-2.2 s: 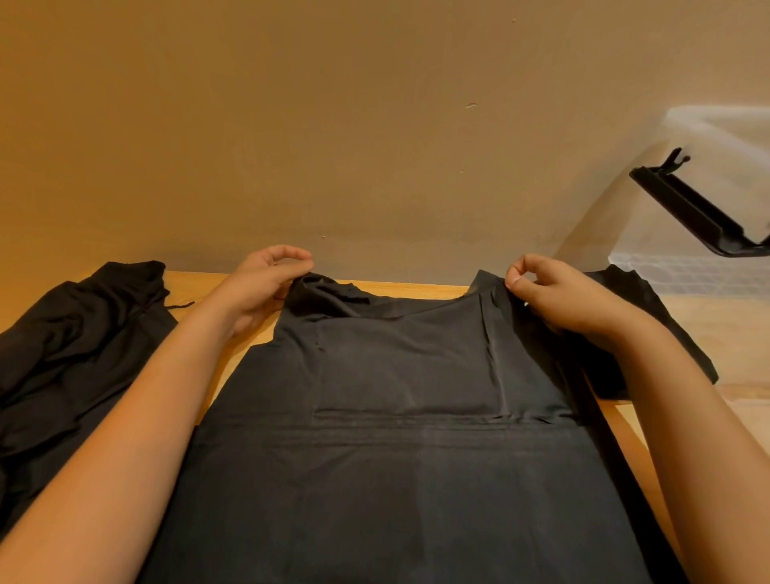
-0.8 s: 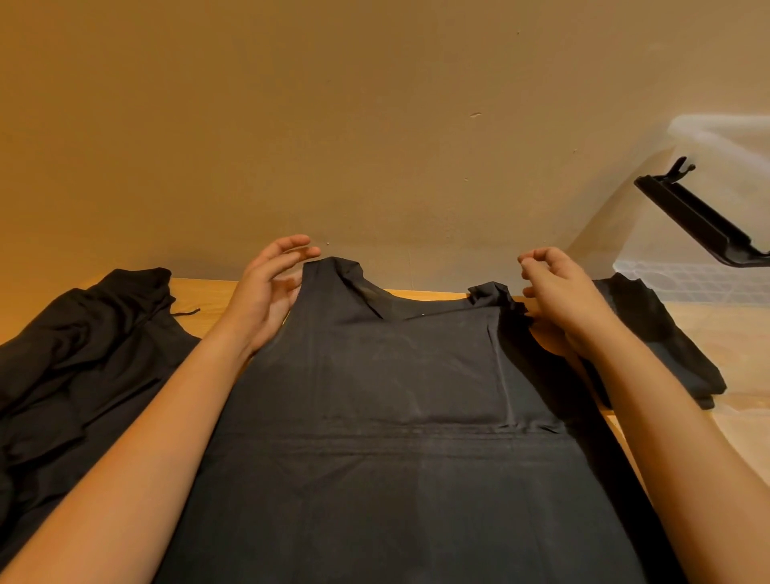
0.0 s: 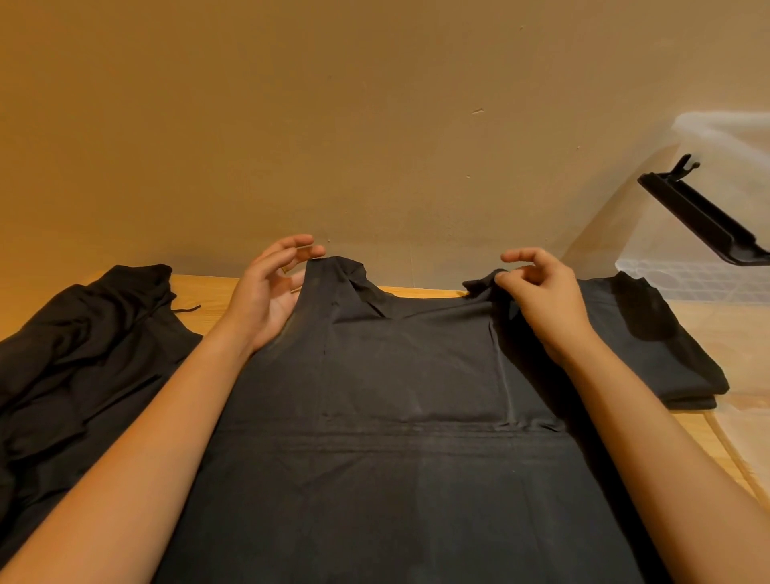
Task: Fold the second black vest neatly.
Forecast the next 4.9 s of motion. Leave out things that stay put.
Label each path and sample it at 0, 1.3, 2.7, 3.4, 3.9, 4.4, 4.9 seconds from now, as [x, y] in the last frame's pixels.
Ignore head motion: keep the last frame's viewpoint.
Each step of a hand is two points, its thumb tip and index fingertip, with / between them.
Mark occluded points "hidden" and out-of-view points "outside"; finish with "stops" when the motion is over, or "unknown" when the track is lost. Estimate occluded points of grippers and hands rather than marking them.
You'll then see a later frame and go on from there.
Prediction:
black sleeveless vest: [407, 443] [404, 445] [414, 546] outside [424, 534] [417, 579] [410, 558]
left hand: [297, 252]/[312, 242] [331, 287]/[337, 266] outside outside [208, 542]/[209, 522] [182, 553]/[185, 528] [178, 483]/[187, 439]
right hand: [504, 273]/[503, 257] [457, 301]/[458, 274] outside outside [610, 555]/[607, 522] outside/[650, 552] [641, 512]/[633, 471]

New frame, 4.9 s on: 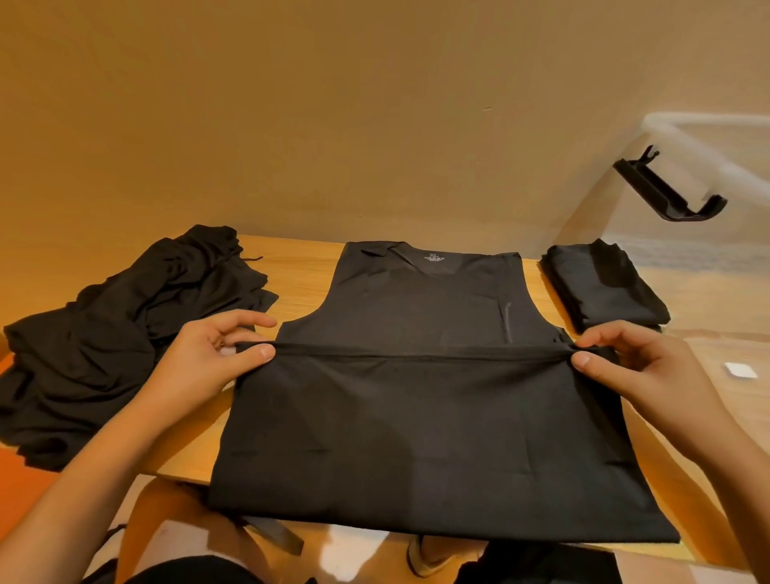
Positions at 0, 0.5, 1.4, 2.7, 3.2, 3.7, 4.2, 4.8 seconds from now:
black sleeveless vest: [427, 391] [431, 369] [431, 333] [428, 319] [429, 318] [426, 344] stops
left hand: [270, 350]/[277, 322] [306, 285]/[312, 272] [337, 226]/[344, 220] [332, 391]/[351, 360] [311, 383]/[328, 374] [297, 423]/[306, 417] [290, 434]/[306, 419] [417, 380]/[426, 343]
right hand: [575, 355]/[575, 339] [558, 308]/[554, 295] [523, 241]/[519, 231] [507, 397]/[486, 363] [546, 403]/[531, 396] [561, 449]/[544, 445] [557, 459]/[548, 456] [441, 390]/[428, 357]

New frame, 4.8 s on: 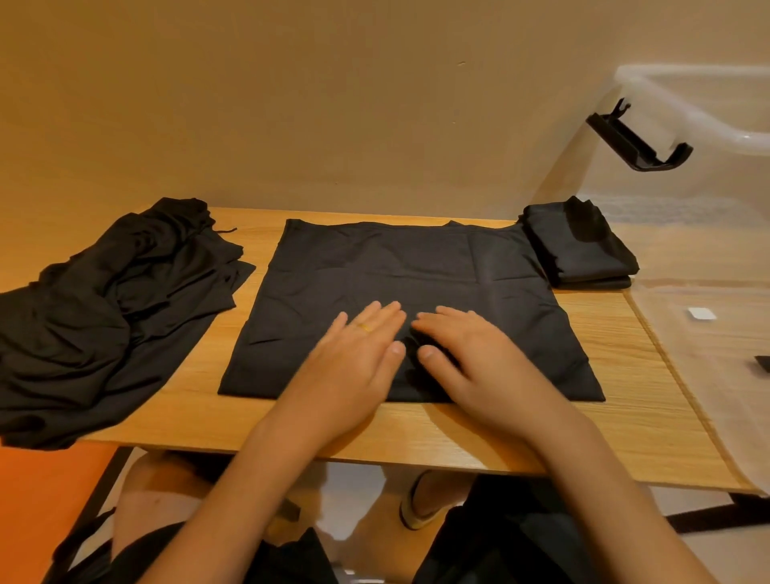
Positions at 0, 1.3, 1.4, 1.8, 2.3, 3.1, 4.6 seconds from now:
left hand: [399, 337]/[407, 302] [318, 330]/[299, 281] [351, 314]/[341, 265] [378, 311]/[379, 274] [309, 300]/[299, 267] [361, 244]/[362, 221] [246, 413]/[272, 371]
right hand: [423, 345]/[409, 315] [511, 325]/[521, 285] [479, 306]/[480, 268] [434, 321]/[432, 281] [498, 313]/[509, 270] [441, 248]/[443, 223] [541, 414]/[511, 369]

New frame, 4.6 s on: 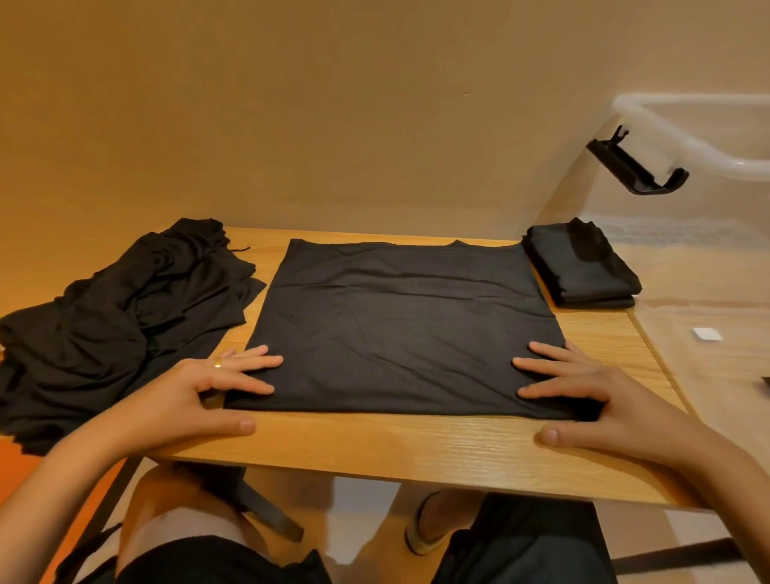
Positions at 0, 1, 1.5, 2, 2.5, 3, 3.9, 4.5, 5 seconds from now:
black sleeveless vest: [407, 325] [412, 284] [406, 366] [394, 388] [395, 339] [398, 337] [394, 336] [398, 332] [396, 324]
left hand: [253, 426]/[280, 385] [179, 234]/[200, 228] [187, 194]/[214, 198] [276, 261]/[294, 265] [293, 239]/[297, 237] [387, 274]/[380, 254] [371, 263]/[363, 240] [335, 245]/[325, 225] [339, 329]/[337, 293]
right hand: [543, 433]/[514, 387] [646, 231]/[634, 211] [576, 190]/[556, 184] [488, 262]/[472, 267] [476, 237]/[468, 237] [412, 276]/[419, 252] [415, 277]/[419, 248] [438, 263]/[440, 239] [452, 331]/[445, 293]

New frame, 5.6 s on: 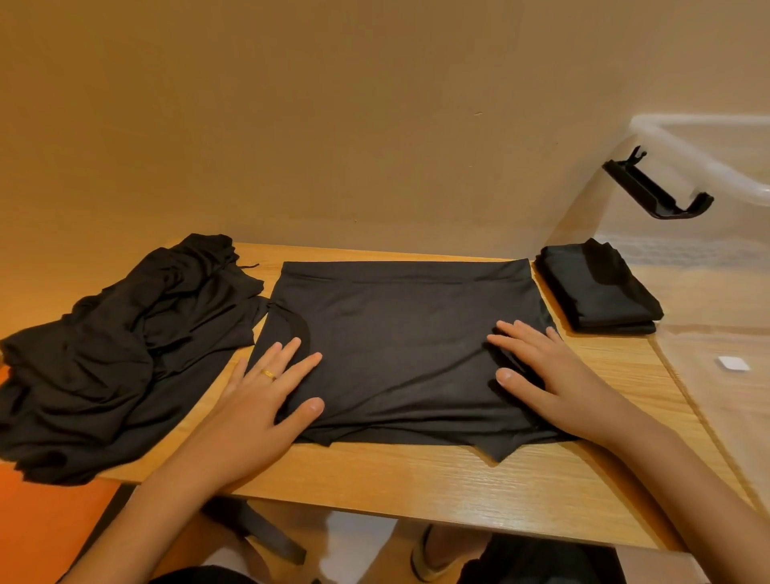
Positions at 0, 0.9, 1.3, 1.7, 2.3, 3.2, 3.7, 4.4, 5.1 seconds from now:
black sleeveless vest: [409, 352] [421, 354] [430, 359] [409, 353] [384, 329] [378, 319] [395, 332] [445, 373] [448, 374]
left hand: [318, 398]/[322, 352] [433, 264]/[438, 260] [523, 266]/[512, 271] [461, 240]/[455, 246] [390, 222]/[388, 224] [280, 285]/[279, 274] [284, 308]/[292, 295] [332, 427]/[339, 385] [321, 490]/[346, 446]
right hand: [501, 368]/[485, 331] [559, 389]/[585, 394] [561, 390]/[576, 400] [549, 332]/[547, 332] [517, 262]/[517, 260] [353, 416]/[348, 367] [421, 429]/[418, 425] [568, 440]/[537, 410] [563, 523]/[540, 440]

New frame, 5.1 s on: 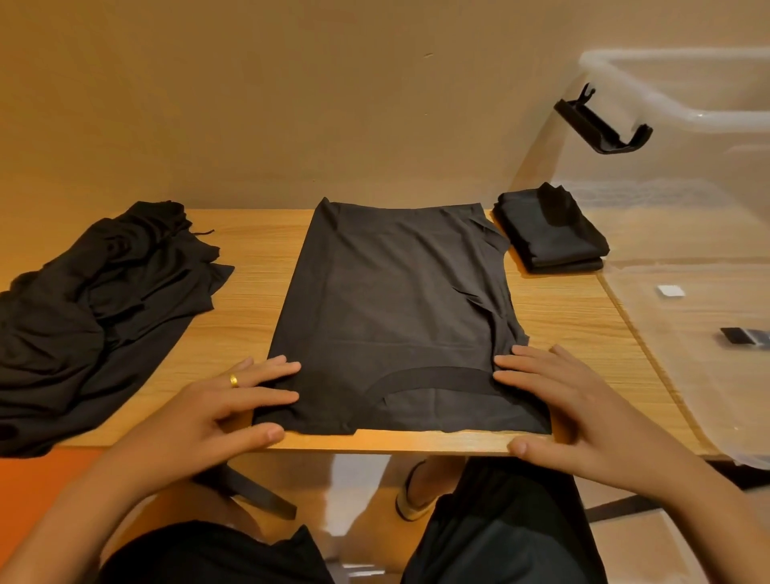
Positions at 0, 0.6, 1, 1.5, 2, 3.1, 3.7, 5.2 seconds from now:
black sleeveless vest: [403, 315] [401, 323] [405, 333] [407, 334] [405, 342] [397, 332] [400, 334] [402, 307]
left hand: [284, 432]/[308, 392] [271, 449]/[289, 438] [349, 312]/[352, 277] [350, 305]/[341, 264] [352, 256]/[330, 229] [346, 255]/[359, 233] [293, 463]/[323, 403] [272, 351]/[294, 321]
right hand: [511, 439]/[492, 370] [530, 422]/[513, 413] [458, 299]/[444, 272] [465, 275]/[470, 241] [456, 253]/[475, 228] [421, 305]/[402, 282] [509, 460]/[480, 389] [510, 356]/[494, 330]

